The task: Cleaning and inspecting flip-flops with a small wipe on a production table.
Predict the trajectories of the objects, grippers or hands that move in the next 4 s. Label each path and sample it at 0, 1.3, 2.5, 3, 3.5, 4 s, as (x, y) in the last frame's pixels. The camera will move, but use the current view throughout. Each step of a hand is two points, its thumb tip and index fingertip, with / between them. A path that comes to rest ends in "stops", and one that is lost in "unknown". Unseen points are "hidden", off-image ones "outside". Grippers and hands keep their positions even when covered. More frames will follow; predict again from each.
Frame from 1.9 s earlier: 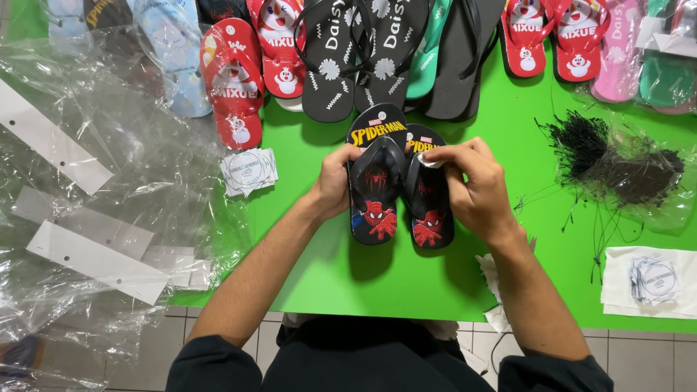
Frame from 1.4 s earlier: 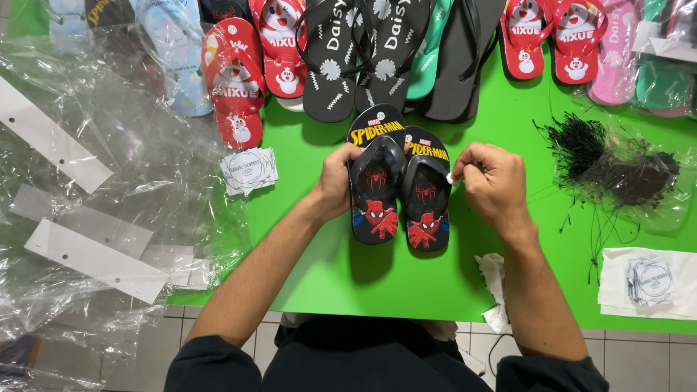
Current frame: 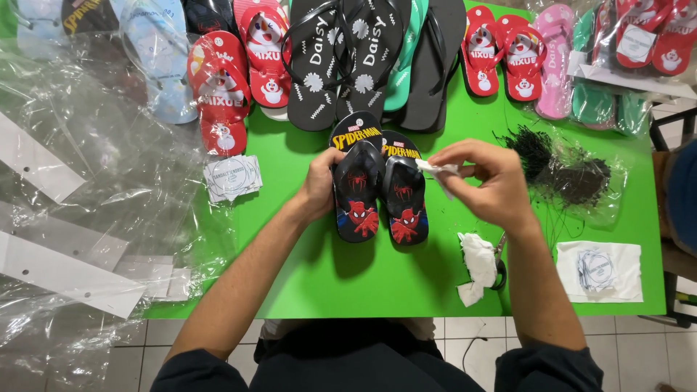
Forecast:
small white wipe: (436, 169) (417, 197) (394, 203) (397, 196) (414, 203) (405, 230)
right hand: (439, 174)/(436, 164) (415, 203)/(409, 195) (394, 208)/(386, 205) (401, 203)/(391, 197) (419, 209)/(410, 209) (412, 231)/(406, 235)

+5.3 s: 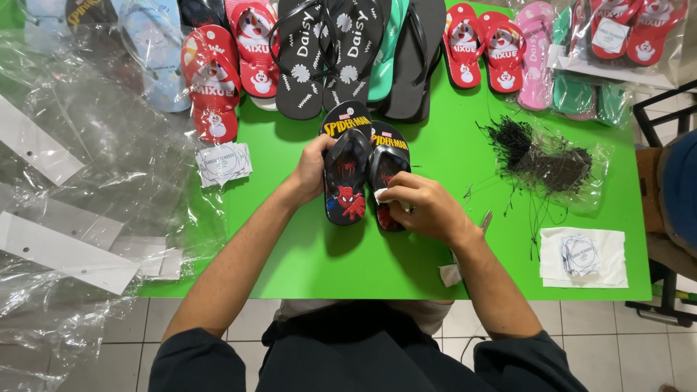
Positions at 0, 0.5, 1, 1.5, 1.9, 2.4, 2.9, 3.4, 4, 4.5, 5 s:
small white wipe: (382, 196) (384, 196) (391, 193) (385, 207) (386, 201) (393, 212) (381, 197) (398, 199) (397, 203) (400, 206) (400, 211)
right hand: (390, 201)/(382, 200) (393, 201)/(384, 200) (402, 199)/(394, 199) (394, 210)/(387, 211) (395, 206)/(389, 205) (399, 215)/(398, 216) (391, 203)/(380, 203) (409, 205)/(399, 207) (407, 213)/(396, 210) (410, 216)/(401, 211) (410, 219)/(398, 216)

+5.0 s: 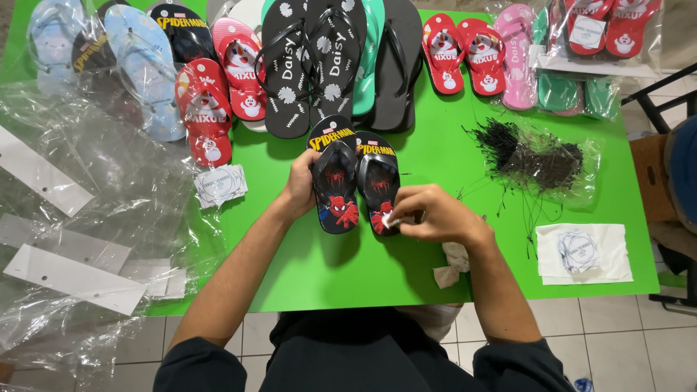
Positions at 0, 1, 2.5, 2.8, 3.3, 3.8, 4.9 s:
small white wipe: (390, 220) (392, 186) (393, 166) (400, 187) (403, 222) (384, 188) (369, 225)
right hand: (400, 227)/(388, 224) (401, 197)/(389, 188) (394, 176)/(392, 162) (394, 193)/(395, 186) (400, 220)/(397, 217) (393, 196)/(383, 189) (378, 234)/(372, 233)

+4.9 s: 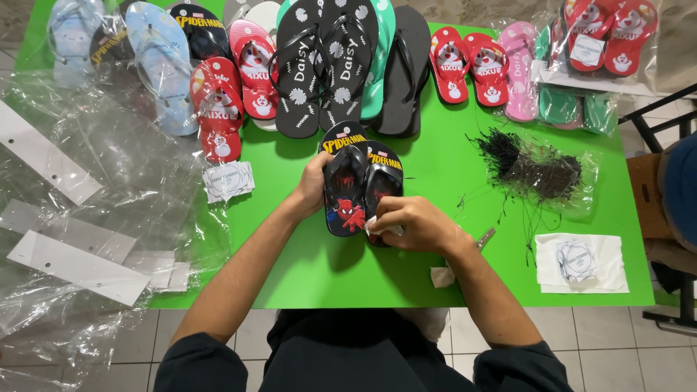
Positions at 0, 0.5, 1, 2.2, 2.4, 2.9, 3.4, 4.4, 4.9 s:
small white wipe: (374, 225) (384, 199) (386, 257) (409, 168) (410, 181) (401, 161) (417, 174) (389, 158) (404, 172)
left hand: (341, 161)/(343, 172) (340, 159)/(341, 170) (341, 160)/(340, 172) (343, 165)/(345, 175) (344, 166)/(346, 178) (345, 167)/(349, 182) stops
right hand: (382, 234)/(376, 233) (392, 208)/(383, 205) (396, 259)/(386, 264) (412, 178)/(407, 169) (410, 188)/(402, 183) (403, 166)/(400, 161) (418, 180)/(412, 175) (395, 162)/(388, 159) (407, 175)/(402, 173)

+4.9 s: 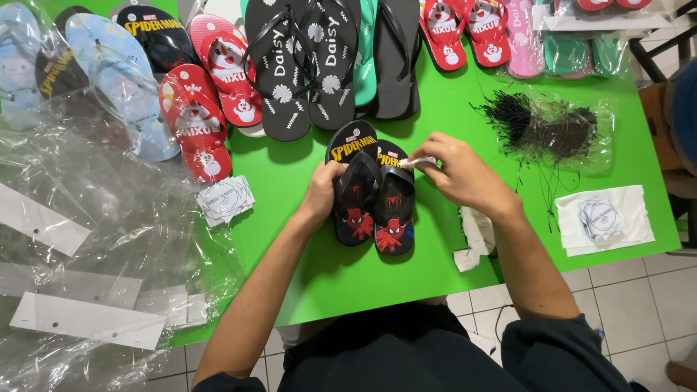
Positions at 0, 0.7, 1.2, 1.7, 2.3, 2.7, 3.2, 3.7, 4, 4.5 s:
small white wipe: (414, 162) (401, 143) (382, 165) (378, 166) (388, 168) (393, 159) (392, 188) (385, 196) (388, 189) (387, 207)
left hand: (349, 167)/(351, 177) (346, 164)/(351, 173) (347, 146)/(354, 158) (342, 152)/(347, 164) (348, 155)/(359, 165) (344, 161)/(353, 169) (341, 159)/(351, 168) (343, 157)/(351, 168) (339, 164)/(344, 178) (338, 160)/(344, 172)
right hand: (418, 165)/(412, 164) (403, 145)/(398, 141) (396, 163)/(386, 169) (386, 168)/(382, 174) (399, 169)/(390, 168) (399, 163)/(392, 159) (401, 198)/(391, 192) (393, 208)/(383, 200) (393, 197)/(385, 190) (396, 218)/(385, 212)

